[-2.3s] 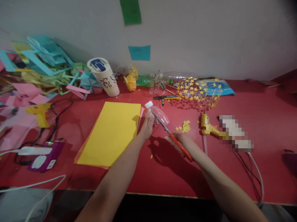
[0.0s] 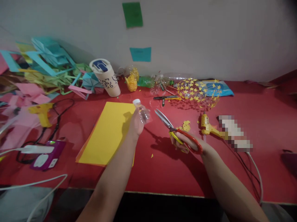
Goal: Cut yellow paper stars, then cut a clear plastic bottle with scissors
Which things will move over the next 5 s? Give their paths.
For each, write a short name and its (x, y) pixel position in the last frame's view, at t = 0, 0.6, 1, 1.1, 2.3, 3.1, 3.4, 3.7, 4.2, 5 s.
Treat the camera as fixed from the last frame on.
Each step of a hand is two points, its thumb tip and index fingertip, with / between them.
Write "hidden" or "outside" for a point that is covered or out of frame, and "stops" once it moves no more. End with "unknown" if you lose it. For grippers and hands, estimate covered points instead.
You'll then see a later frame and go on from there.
clear plastic bottle top with white cap: (142, 111) (143, 111) (144, 111) (144, 111) (147, 113) (148, 114) (149, 115) (150, 115) stops
red and yellow handled scissors: (173, 129) (171, 136) (170, 134) stops
left hand: (139, 106)/(143, 108) (140, 107)/(142, 108) (141, 106)/(142, 106) (142, 106)/(142, 106) (141, 106)/(144, 107) (142, 106)/(147, 108) (143, 106)/(148, 109) (144, 107)/(151, 109) (146, 108)/(151, 110) (146, 110)/(150, 110)
right hand: (174, 133)/(175, 144) (167, 143)/(179, 146) (166, 142)/(177, 145) (165, 142)/(176, 146) (161, 139)/(171, 147) (159, 139)/(170, 147) (159, 139)/(170, 146) (160, 137)/(171, 145) (160, 138)/(171, 146) (158, 138)/(171, 144)

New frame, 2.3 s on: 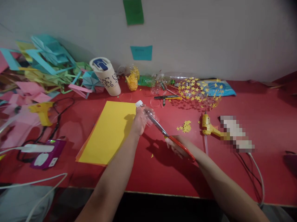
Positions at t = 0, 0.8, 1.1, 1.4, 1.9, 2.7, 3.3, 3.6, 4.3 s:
left hand: (141, 105)/(145, 107) (142, 105)/(147, 108) (144, 106)/(148, 108) (145, 106)/(152, 109) (146, 108)/(151, 109) (147, 109)/(150, 109) (134, 105)/(139, 106) (136, 106)/(140, 106) (139, 105)/(143, 107)
right hand: (162, 139)/(171, 148) (160, 139)/(170, 147) (159, 139)/(170, 147) (160, 137)/(171, 145) (160, 138)/(172, 146) (158, 138)/(171, 145) (166, 142)/(179, 146) (166, 142)/(177, 147) (165, 139)/(173, 147)

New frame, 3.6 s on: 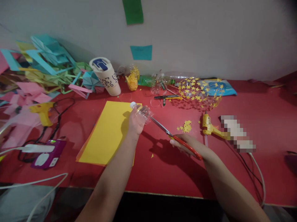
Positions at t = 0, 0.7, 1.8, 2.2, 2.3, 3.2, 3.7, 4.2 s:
clear plastic bottle top with white cap: (142, 112) (145, 112) (146, 112) (146, 112) (146, 112) (151, 115) stops
left hand: (136, 106)/(140, 106) (139, 105)/(143, 107) (144, 107)/(144, 107) (138, 104)/(144, 107) (138, 103)/(144, 107) (143, 105)/(151, 109) (144, 105)/(151, 109) (146, 107)/(153, 111)
right hand: (166, 142)/(178, 147) (165, 139)/(173, 147) (162, 140)/(172, 147) (160, 142)/(172, 148) (160, 142)/(172, 147) (160, 139)/(170, 146) stops

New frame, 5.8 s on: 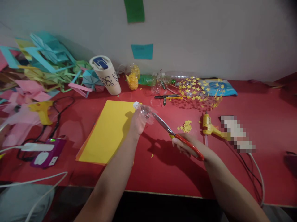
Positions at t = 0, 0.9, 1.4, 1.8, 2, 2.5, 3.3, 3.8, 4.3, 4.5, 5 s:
clear plastic bottle top with white cap: (145, 112) (145, 113) (143, 112) (147, 113) (146, 113) (148, 114) (151, 115) (152, 116) (152, 116) (152, 116) (141, 112)
red and yellow handled scissors: (174, 134) (171, 135) (169, 136) (168, 136) (167, 136) (167, 136) (168, 135) (168, 134) (168, 134) (168, 134) (175, 134)
left hand: (140, 104)/(144, 107) (142, 107)/(144, 108) (140, 107)/(141, 106) (142, 105)/(145, 109) (140, 104)/(144, 108) (141, 104)/(148, 109) (142, 106)/(152, 111) (145, 106)/(155, 114) (147, 107)/(154, 112) (149, 108)/(151, 109) (136, 106)/(140, 107)
right hand: (168, 139)/(176, 146) (165, 140)/(174, 147) (161, 142)/(172, 147) (161, 140)/(172, 148) (159, 141)/(171, 147) (160, 140)/(171, 147) (158, 140)/(172, 146) (159, 137)/(170, 145) (158, 140)/(172, 145) (158, 138)/(171, 145) (168, 142)/(182, 144)

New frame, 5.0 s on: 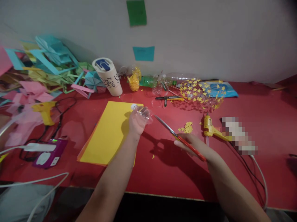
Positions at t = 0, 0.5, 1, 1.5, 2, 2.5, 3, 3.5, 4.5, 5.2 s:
clear plastic bottle top with white cap: (142, 113) (146, 114) (146, 114) (145, 114) (147, 114) (149, 115) (149, 115) (151, 115) stops
red and yellow handled scissors: (176, 136) (172, 136) (172, 136) (170, 136) stops
left hand: (137, 107)/(141, 108) (142, 107)/(145, 108) (142, 107)/(145, 109) (142, 108)/(144, 108) (145, 109)/(145, 109) (145, 106)/(148, 110) (144, 106)/(149, 110) (142, 105)/(151, 111) (146, 107)/(155, 113) (147, 106)/(150, 109)
right hand: (169, 144)/(183, 146) (167, 143)/(178, 148) (166, 141)/(176, 148) (165, 142)/(175, 148) (162, 144)/(174, 148) (162, 142)/(173, 148) (161, 142)/(171, 149) (161, 143)/(173, 148) (161, 140)/(172, 146) (160, 140)/(171, 147)

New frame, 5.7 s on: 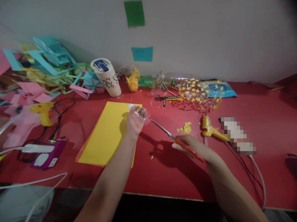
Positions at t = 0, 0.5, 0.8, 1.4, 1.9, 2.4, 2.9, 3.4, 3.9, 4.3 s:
clear plastic bottle top with white cap: (140, 113) (143, 114) (144, 114) (143, 114) (147, 115) (146, 115) (149, 116) (151, 117) stops
red and yellow handled scissors: (174, 138) (171, 137) (170, 137) (169, 137) stops
left hand: (134, 106)/(138, 108) (137, 107)/(142, 109) (138, 108)/(143, 108) (138, 106)/(142, 108) (144, 108)/(145, 110) (138, 105)/(144, 109) (140, 105)/(148, 110) (143, 106)/(152, 112) (144, 106)/(151, 112) (146, 107)/(152, 112)
right hand: (168, 146)/(182, 148) (165, 144)/(175, 150) (164, 143)/(173, 150) (162, 143)/(173, 150) (163, 144)/(173, 149) (161, 144)/(173, 149) (160, 143)/(171, 148) (160, 142)/(171, 148) (159, 143)/(170, 147) (160, 140)/(171, 147)

